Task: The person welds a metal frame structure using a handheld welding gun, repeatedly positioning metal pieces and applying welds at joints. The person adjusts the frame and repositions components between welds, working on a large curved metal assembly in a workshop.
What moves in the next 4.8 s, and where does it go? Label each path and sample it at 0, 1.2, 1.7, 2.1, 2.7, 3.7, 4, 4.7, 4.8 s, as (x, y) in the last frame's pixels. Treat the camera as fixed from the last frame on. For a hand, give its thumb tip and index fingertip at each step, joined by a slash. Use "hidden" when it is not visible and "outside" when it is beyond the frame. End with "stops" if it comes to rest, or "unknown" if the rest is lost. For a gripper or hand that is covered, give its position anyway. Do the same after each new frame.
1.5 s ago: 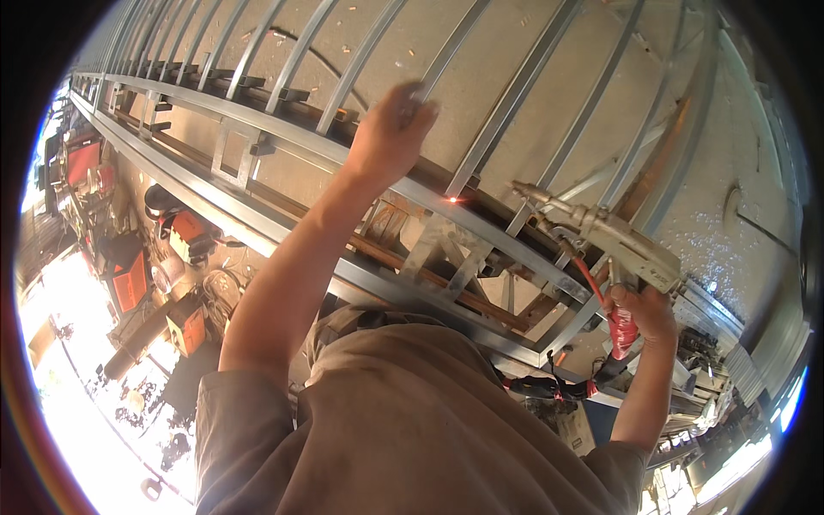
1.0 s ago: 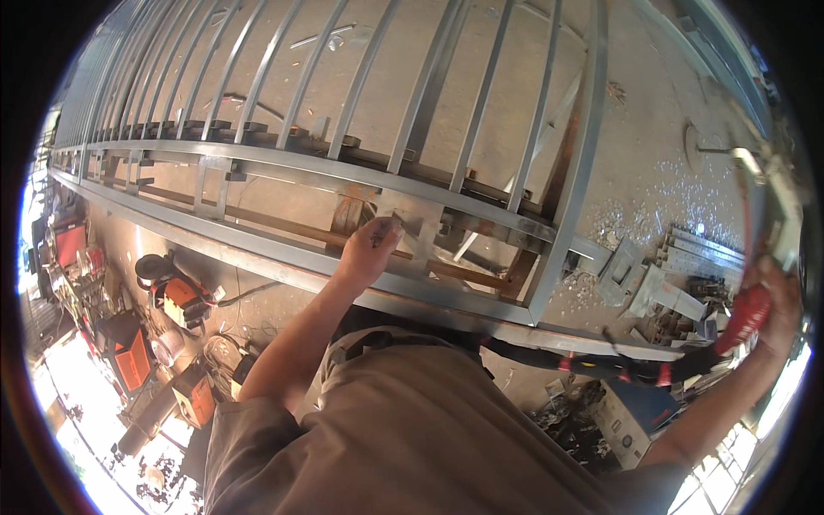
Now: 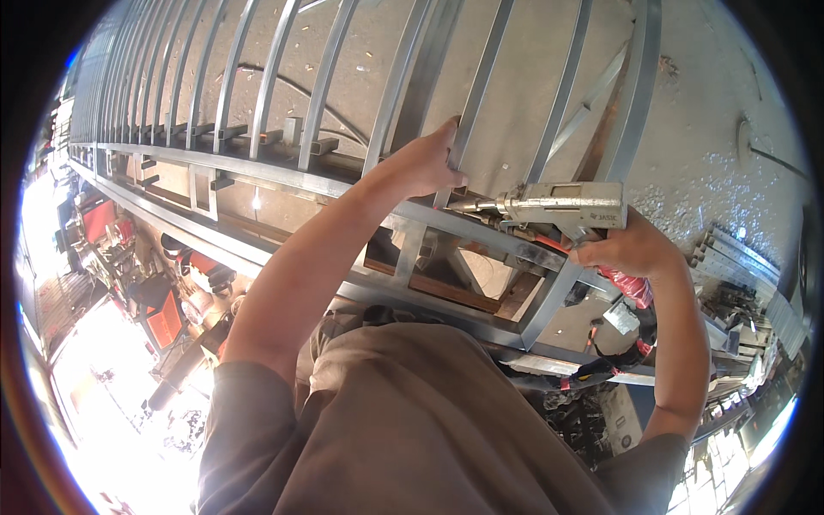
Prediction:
silver handheld welding gun with red grip and hose: (566, 210) (553, 208) (559, 211) (563, 214) (623, 255) (606, 251) stops
left hand: (461, 180)/(454, 119) (467, 186)/(456, 122) (464, 186)/(456, 122) (466, 183)/(460, 125) (530, 200)/(520, 149) (526, 212)/(518, 152) stops
right hand: (578, 257)/(571, 213) (561, 256)/(550, 210) (566, 259)/(553, 213) (568, 263)/(559, 221) (624, 302)/(620, 266) (614, 293)/(608, 266) (613, 293)/(605, 263) (615, 296)/(609, 269) (615, 297)/(609, 270)

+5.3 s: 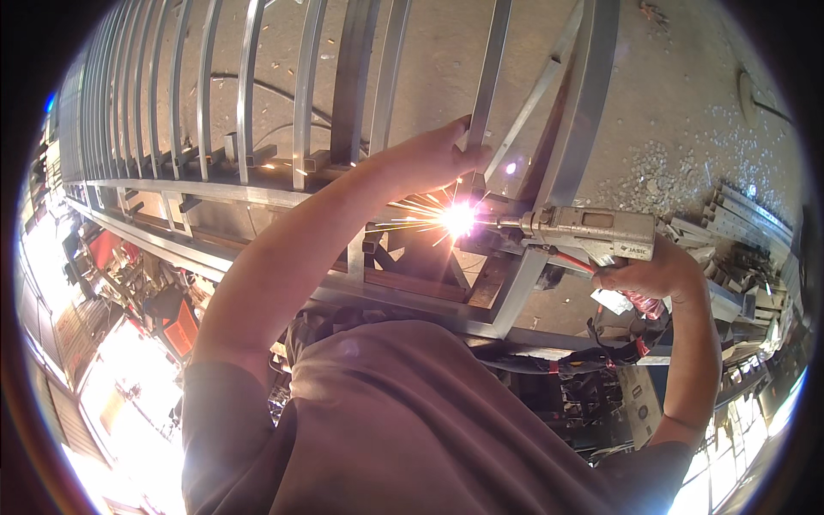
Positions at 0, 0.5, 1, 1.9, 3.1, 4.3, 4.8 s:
silver handheld welding gun with red grip and hose: (592, 233) (614, 240) (590, 237) (591, 239) (635, 441) (472, 320) (469, 314)
left hand: (492, 160)/(474, 124) (366, 160)/(359, 141) (309, 285)/(302, 284) (311, 283)/(307, 282) (319, 260)/(311, 264) (421, 261)/(427, 213) (416, 260)/(424, 219)
right hand: (597, 285)/(590, 247) (609, 296)/(606, 255) (593, 287)/(591, 249) (595, 289)/(593, 252) (614, 463)/(603, 424) (449, 329)/(497, 322) (447, 324)/(500, 316)

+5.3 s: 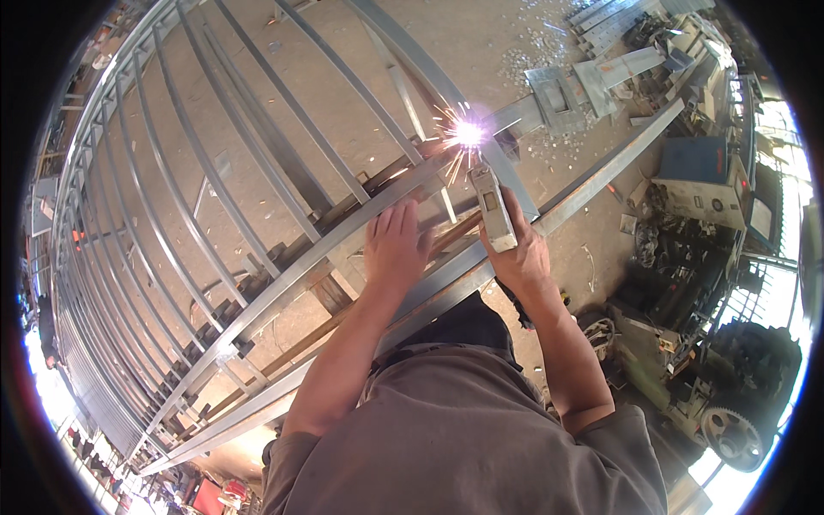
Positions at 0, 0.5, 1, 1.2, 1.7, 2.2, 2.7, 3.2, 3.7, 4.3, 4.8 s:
silver handheld welding gun with red grip and hose: (492, 206) (495, 209) (498, 213) (499, 214) (573, 221) (537, 239) (490, 246) (471, 242) (410, 304) (405, 282) (404, 281)
left hand: (429, 234)/(413, 204) (400, 307)/(388, 288) (398, 309)/(386, 291) (398, 308)/(386, 290) (392, 303)/(380, 288) (371, 286)/(342, 276) (377, 273)/(346, 268) (376, 266)/(345, 265) stops
right hand: (485, 227)/(506, 184) (491, 234)/(509, 189) (493, 236)/(514, 192) (493, 237)/(514, 193) (551, 243)/(560, 220) (531, 267)/(528, 247) (505, 278)/(494, 247) (489, 277)/(466, 229) (433, 310)/(388, 283) (422, 285)/(384, 262) (421, 285)/(384, 260)

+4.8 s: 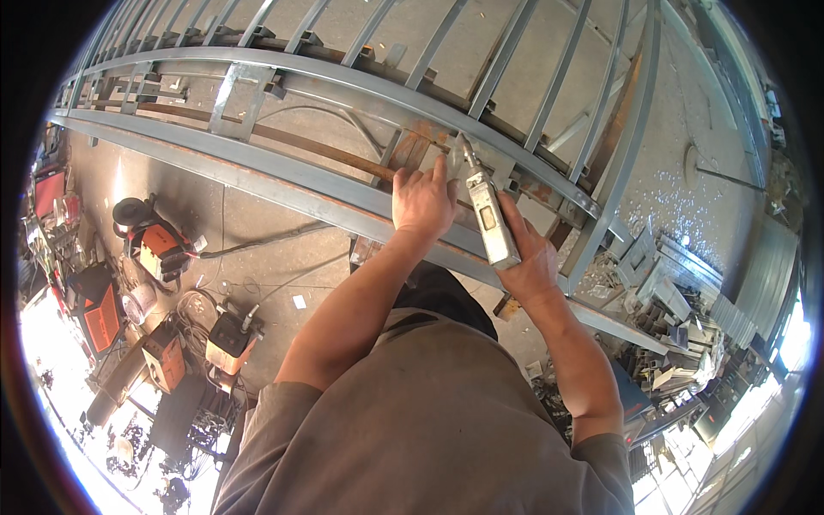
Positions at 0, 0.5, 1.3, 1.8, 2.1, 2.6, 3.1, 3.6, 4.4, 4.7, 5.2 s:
silver handheld welding gun with red grip and hose: (489, 220) (491, 219) (498, 221) (535, 245) (529, 243) (534, 243) (541, 246) (560, 237) (521, 208) stops
left hand: (455, 183)/(439, 157) (455, 183)/(440, 159) (453, 182)/(440, 157) (453, 181)/(438, 156) (454, 182)/(438, 157) (454, 182)/(437, 156) (453, 182)/(437, 154) (359, 173)/(336, 153) (348, 178)/(331, 160) stops
right hand: (492, 238)/(503, 192) (493, 236)/(502, 192) (497, 243)/(511, 192) (527, 271)/(548, 221) (524, 264)/(543, 217) (529, 264)/(545, 218) (535, 272)/(555, 223) (564, 276)/(554, 237) (526, 239)/(516, 227) stops

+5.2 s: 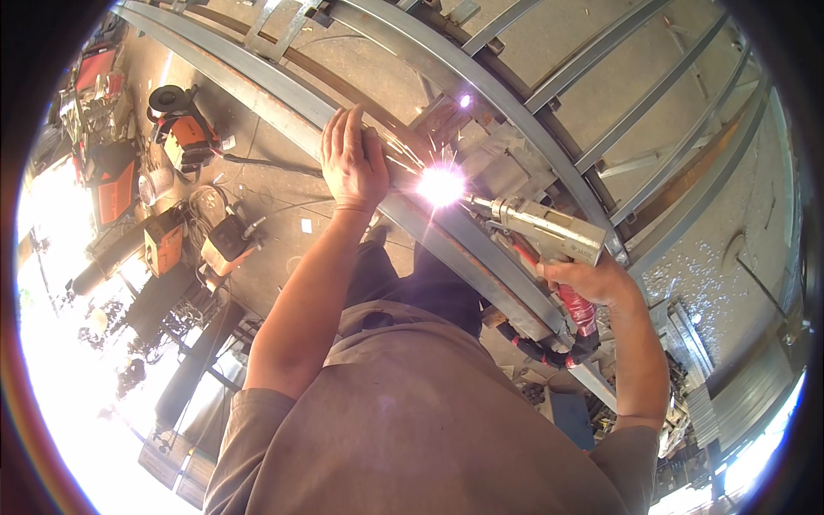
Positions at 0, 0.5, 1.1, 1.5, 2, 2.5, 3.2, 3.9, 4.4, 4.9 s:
silver handheld welding gun with red grip and hose: (548, 232) (575, 246) (575, 275) (575, 274) (579, 278) (623, 321) outside (552, 468) (573, 454) (586, 448)
left hand: (372, 133)/(360, 105) (369, 131)/(359, 106) (368, 129)/(356, 105) (367, 128)/(354, 105) (368, 127)/(355, 104) (368, 124)/(357, 101) (463, 205)/(466, 178) (564, 284)/(543, 257) (559, 289)/(541, 262) (523, 252)/(502, 242)
right hand: (539, 269)/(533, 244) (564, 287)/(560, 266) (568, 312)/(568, 289) (567, 309)/(566, 288) (569, 313)/(568, 292) (594, 343)/(598, 322) (535, 496)/(554, 490) (532, 458)/(540, 453) (553, 449)/(563, 441) (563, 456)/(570, 427)

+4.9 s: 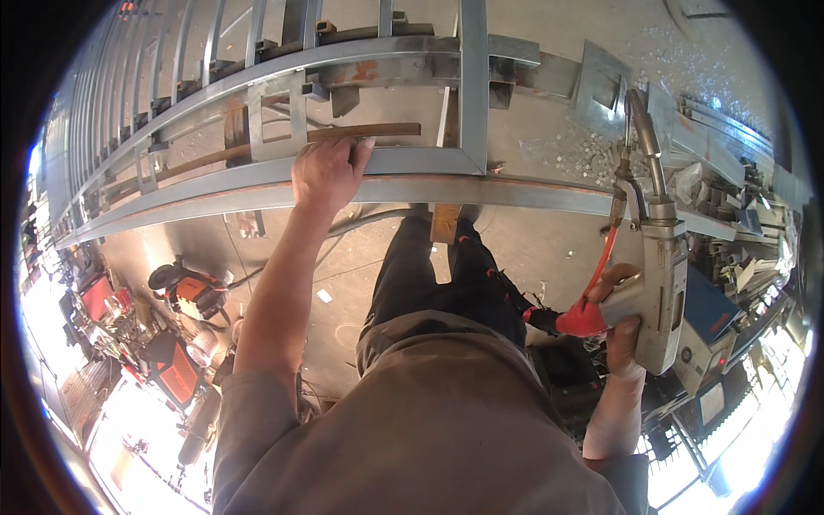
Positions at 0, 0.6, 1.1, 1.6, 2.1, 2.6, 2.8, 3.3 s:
silver handheld welding gun with red grip and hose: (661, 283) (654, 183) (579, 229) (558, 240) (547, 247) (550, 251) (551, 253) (553, 257)
right hand: (625, 323)/(613, 272) (618, 244)/(625, 213) (561, 267)/(565, 251) (551, 275)/(552, 208) (540, 282)/(540, 211) (539, 285)/(543, 214) stops

